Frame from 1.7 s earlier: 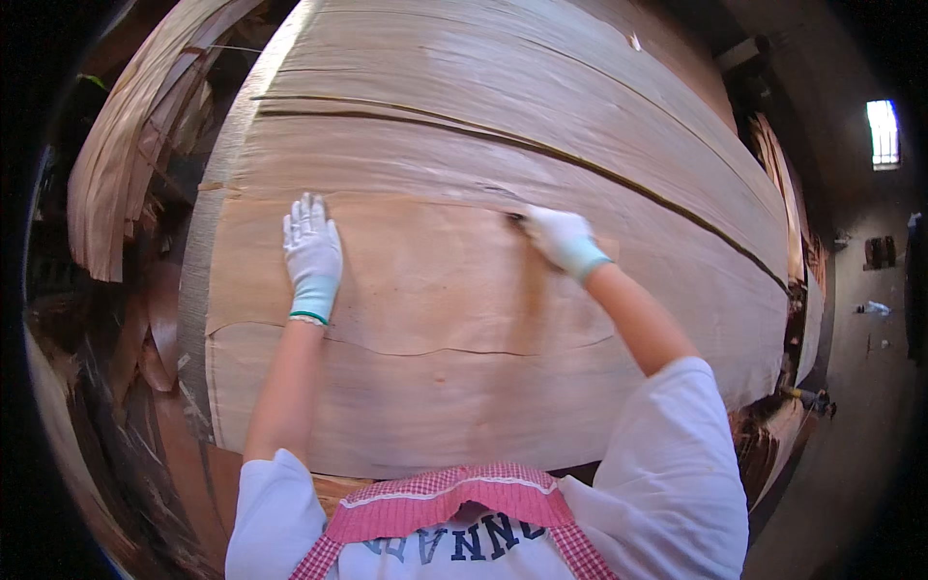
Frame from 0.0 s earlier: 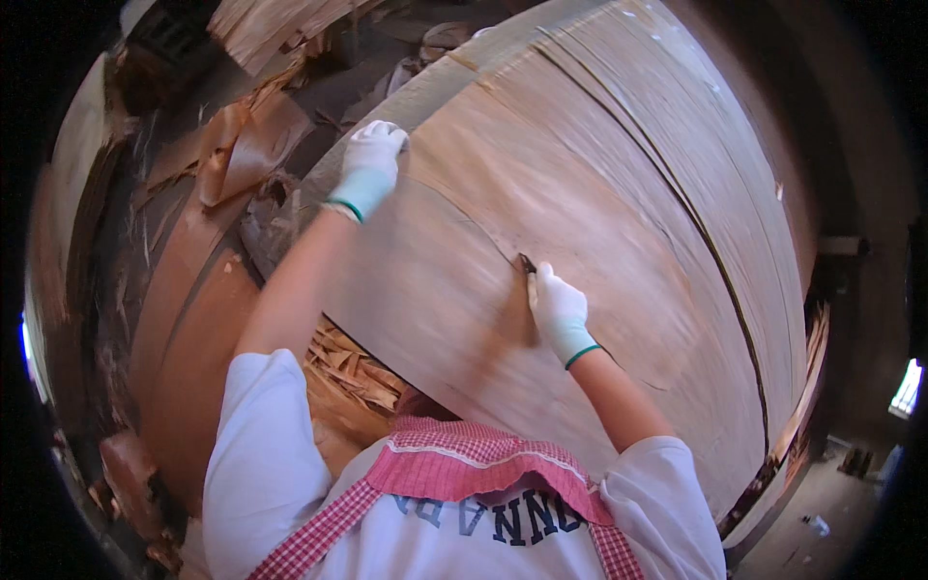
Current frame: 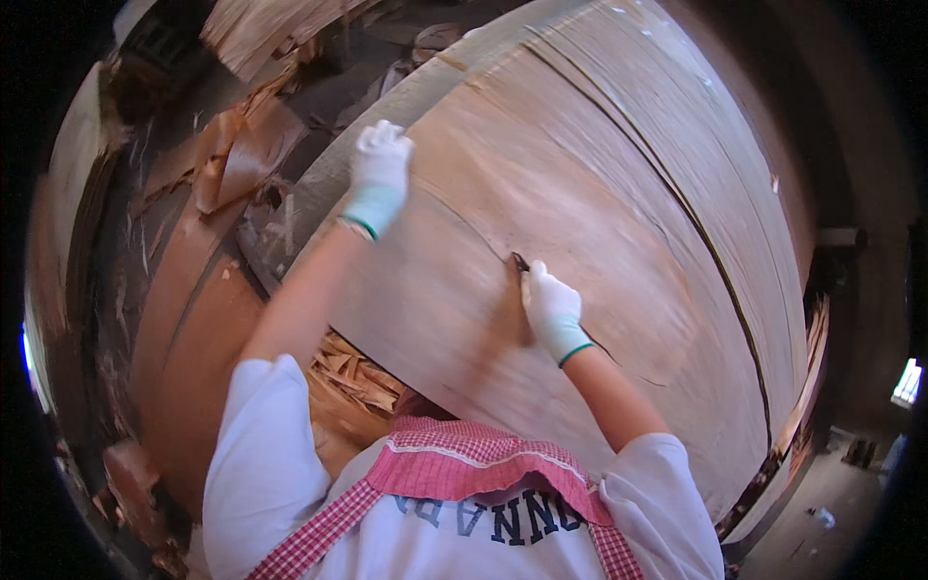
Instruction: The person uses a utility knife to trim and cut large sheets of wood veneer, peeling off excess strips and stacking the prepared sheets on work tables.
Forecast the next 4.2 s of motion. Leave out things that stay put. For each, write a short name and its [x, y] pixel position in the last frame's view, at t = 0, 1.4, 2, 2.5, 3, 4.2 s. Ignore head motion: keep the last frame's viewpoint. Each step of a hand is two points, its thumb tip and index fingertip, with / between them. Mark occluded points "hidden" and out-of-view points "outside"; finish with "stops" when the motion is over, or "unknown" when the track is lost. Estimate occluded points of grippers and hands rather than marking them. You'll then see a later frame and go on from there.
black utility knife: [521, 264] [703, 291] [706, 336] [686, 342] [681, 349] [575, 503]
thin curved veneer strip: hidden [662, 246] [698, 248] [705, 257] [721, 260] [668, 500]
left hand: [404, 147]/[406, 141] [562, 250]/[577, 224] [558, 248]/[570, 223] [566, 245]/[576, 220] [590, 276]/[598, 229] [653, 309]/[659, 307]
right hand: [526, 278]/[537, 277] [695, 296]/[703, 289] [696, 324]/[696, 320] [673, 343]/[677, 339] [665, 345]/[675, 347] [566, 503]/[561, 495]

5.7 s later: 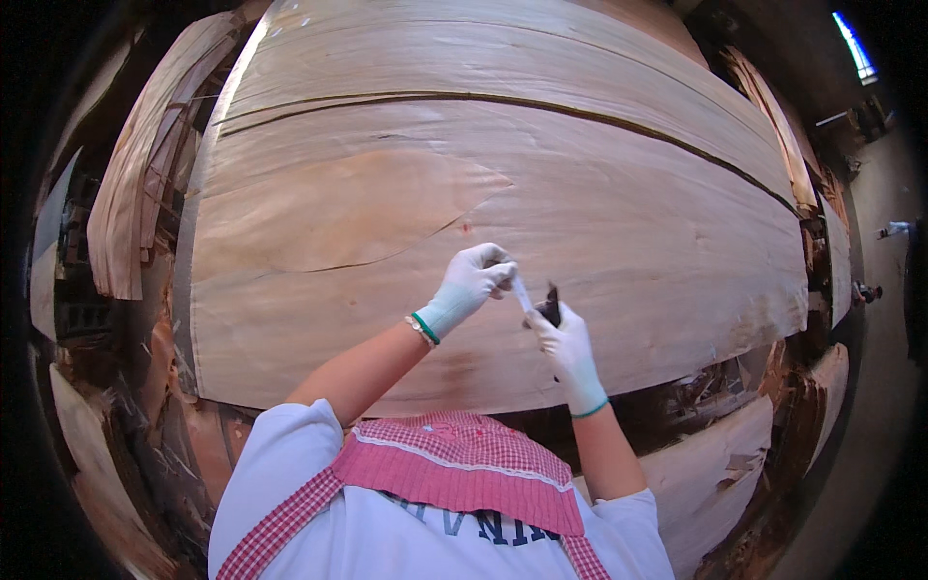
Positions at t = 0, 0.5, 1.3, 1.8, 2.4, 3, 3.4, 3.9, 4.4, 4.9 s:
black utility knife: [551, 310] [534, 237] [462, 251] [476, 246] [486, 272] [537, 365] [273, 323] [224, 281] [231, 272] [241, 222]
white tape strip: [522, 296] [510, 212] [441, 264] [440, 250] [449, 264] [331, 266] [265, 269] [203, 273] [218, 259] [221, 215]
left hand: [512, 264]/[513, 270] [501, 177]/[497, 159] [432, 275]/[429, 238] [430, 252]/[433, 229] [438, 275]/[447, 247] [319, 328]/[320, 326] [229, 301]/[231, 290] [205, 257]/[208, 250] [216, 171]/[221, 180] [228, 190]/[230, 192]
right hand: [532, 312]/[531, 317] [516, 232]/[516, 244] [447, 262]/[452, 266] [462, 252]/[467, 262] [466, 263]/[468, 272] [514, 353]/[521, 350] [263, 323]/[267, 318] [215, 284]/[221, 286] [224, 267]/[226, 274] [233, 218]/[236, 224]

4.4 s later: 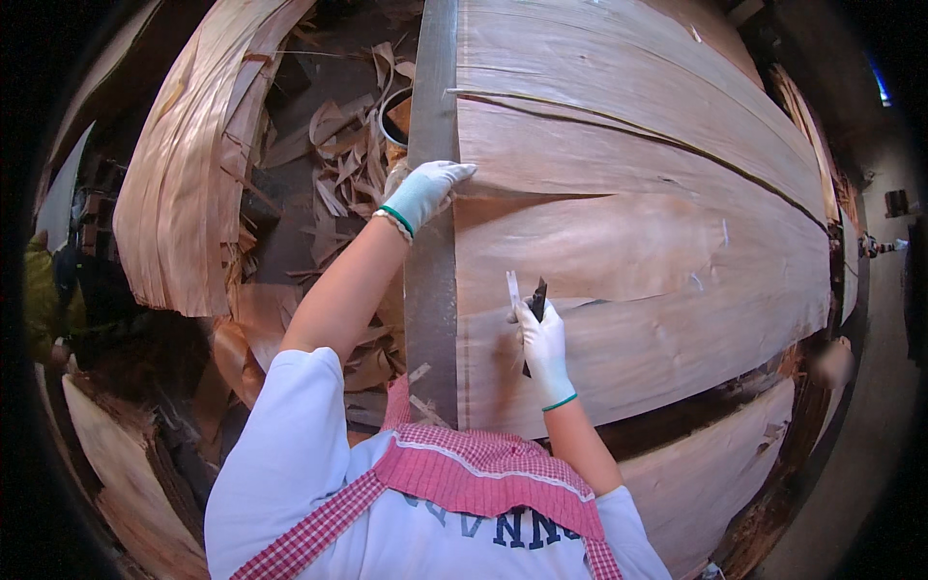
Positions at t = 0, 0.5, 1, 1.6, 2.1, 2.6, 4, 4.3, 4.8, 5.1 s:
black utility knife: [536, 307] [515, 240] [504, 219] [527, 380] [543, 406] [528, 452] hidden hidden [387, 179] [422, 148]
white tape strip: [513, 291] [499, 231] [483, 215] [481, 243] [482, 236] stops
white tape strip: hidden hidden hidden hidden hidden hidden [295, 281] [339, 211] [400, 134] [347, 100]
left hand: [474, 166]/[471, 178] [466, 189]/[455, 190] [466, 194]/[474, 178] [467, 199]/[478, 191] [328, 312]/[331, 304] [386, 207]/[385, 206] [334, 239]/[348, 237] [349, 251]/[349, 252] [396, 127]/[395, 123] [414, 129]/[411, 119]
right hand: [522, 301]/[520, 308] [502, 234]/[500, 239] [488, 212]/[483, 221] [511, 379]/[512, 393] [535, 402]/[522, 402] [517, 434]/[503, 433] [358, 236]/[380, 217] [355, 244]/[380, 220] [385, 175]/[395, 172] [421, 134]/[425, 142]

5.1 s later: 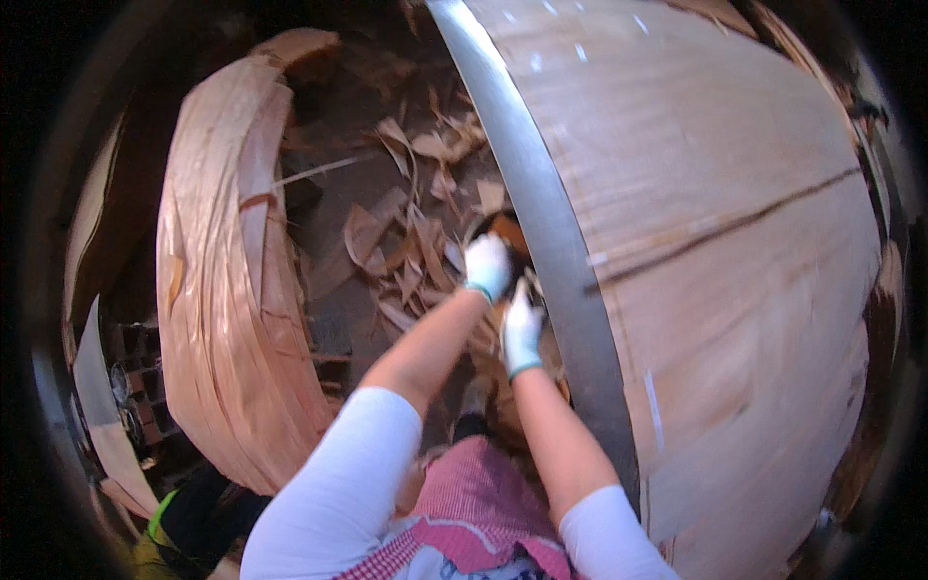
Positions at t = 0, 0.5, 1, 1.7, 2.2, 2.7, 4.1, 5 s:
black utility knife: [532, 293] [492, 299] [666, 529] [676, 499] [775, 393] [749, 325] hidden [840, 521]
white tape strip: [429, 275] [284, 238] [648, 535] [669, 488] [667, 473] stops
large veneer sheet: [740, 239] [740, 239] [740, 239] [740, 239] [740, 239] [740, 239] [740, 239] [807, 263]
left hand: [503, 260]/[495, 248] [331, 259]/[323, 261] [632, 499]/[631, 477] [658, 434]/[668, 418] [705, 400]/[712, 374] [720, 315]/[733, 292] [635, 521]/[629, 506] [644, 429]/[643, 409]
right hand: [528, 280]/[529, 280] [475, 294]/[482, 285] [653, 529]/[648, 528] [664, 497]/[662, 499] [768, 380]/[766, 382] [736, 302]/[733, 310] [675, 536]/[692, 516] [839, 514]/[852, 508]

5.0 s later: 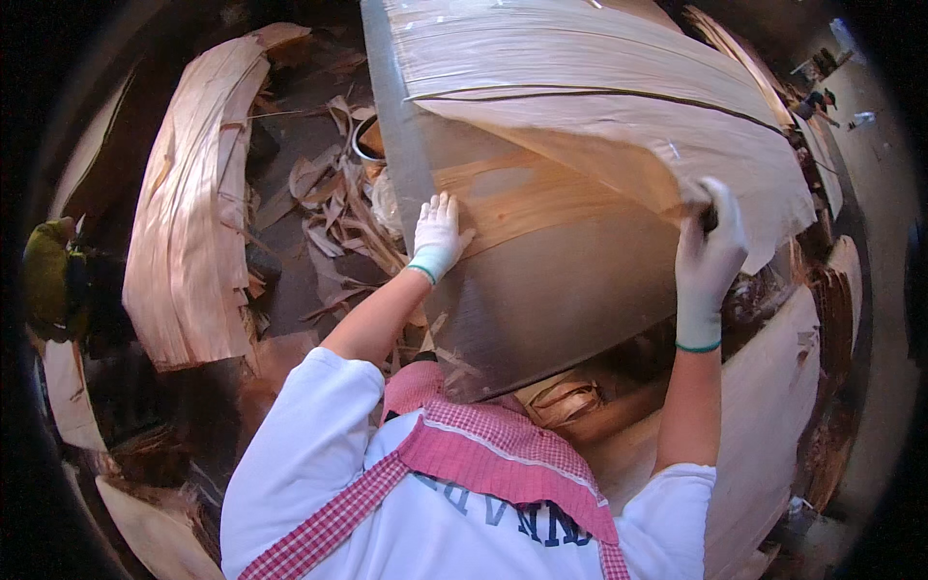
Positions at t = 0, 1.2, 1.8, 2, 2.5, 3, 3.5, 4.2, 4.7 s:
black utility knife: [708, 217] hidden [670, 313] [741, 324] [771, 389] [811, 344] [838, 315] [842, 239] [839, 233]
wide tapered veneer offcut: [544, 200] [365, 231] [682, 164] [785, 163] [779, 319] [810, 299] [830, 282] [844, 223] [837, 229]
large veneer sheet: [616, 109] [660, 137] [623, 112] stops
left hand: [466, 226]/[455, 197] [230, 352]/[232, 351] [672, 40]/[662, 6] [783, 218]/[788, 206] [797, 358]/[800, 356] [807, 274]/[810, 269] [829, 276]/[834, 266] [836, 224]/[837, 223] [834, 216]/[836, 210]
right hand: [693, 206]/[701, 182] [680, 226]/[679, 213] [665, 324]/[658, 317] [741, 323]/[730, 325] [787, 380]/[781, 376] [824, 343]/[820, 343] [846, 314]/[844, 313] [843, 233]/[841, 233] [842, 227]/[841, 228]

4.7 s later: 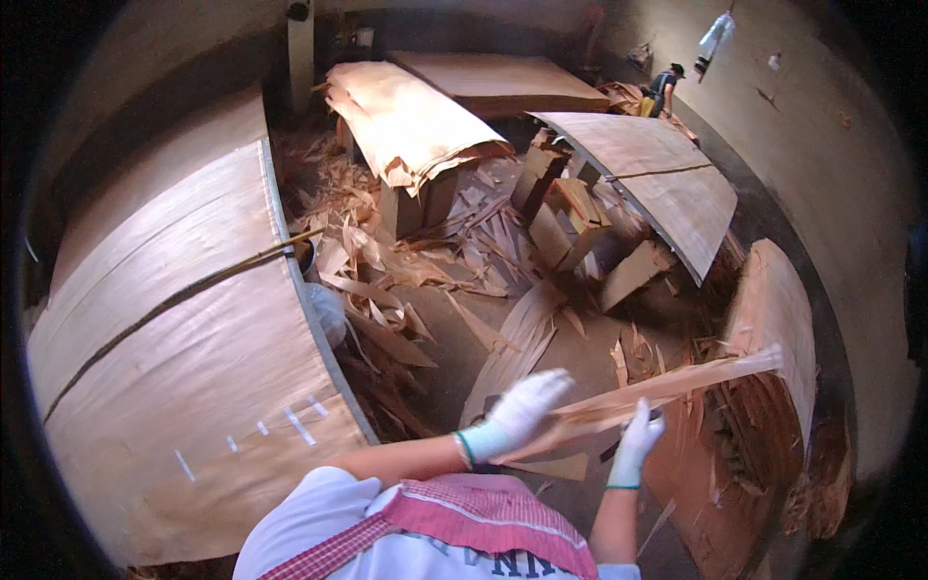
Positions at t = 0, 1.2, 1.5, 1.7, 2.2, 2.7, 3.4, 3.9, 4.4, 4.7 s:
black utility knife: [626, 435] hidden hidden hidden hidden [287, 210] [250, 317] [238, 230] [269, 258] [267, 247]
wide tapered veneer offcut: [638, 397] [489, 65] [437, 110] [426, 120] hidden hidden hidden hidden hidden hidden
long bamboo stick: [160, 307] [160, 307] [167, 280] [167, 290] [163, 322] [193, 352] [193, 352] [309, 306] [325, 341] [236, 296]
large veneer sheet: [167, 341] [167, 341] [167, 341] [167, 341] [167, 341] [180, 363] [152, 364] [153, 354] [146, 333] [151, 281]
left hand: [550, 412]/[563, 382] [290, 279]/[297, 277] [299, 264]/[305, 264] [302, 264]/[305, 264] [298, 284]/[307, 285] [337, 388]/[349, 396] [256, 335]/[251, 338] [319, 273]/[324, 269] [317, 307]/[324, 304] [303, 234]/[304, 250]
right hand: [647, 400]/[644, 407] [498, 84]/[502, 81] [450, 127]/[458, 124] [446, 137]/[453, 135] [345, 128]/[343, 130] [292, 217]/[294, 220] [229, 347]/[240, 354] [217, 250]/[220, 252] [266, 267]/[265, 266] [246, 248]/[251, 252]

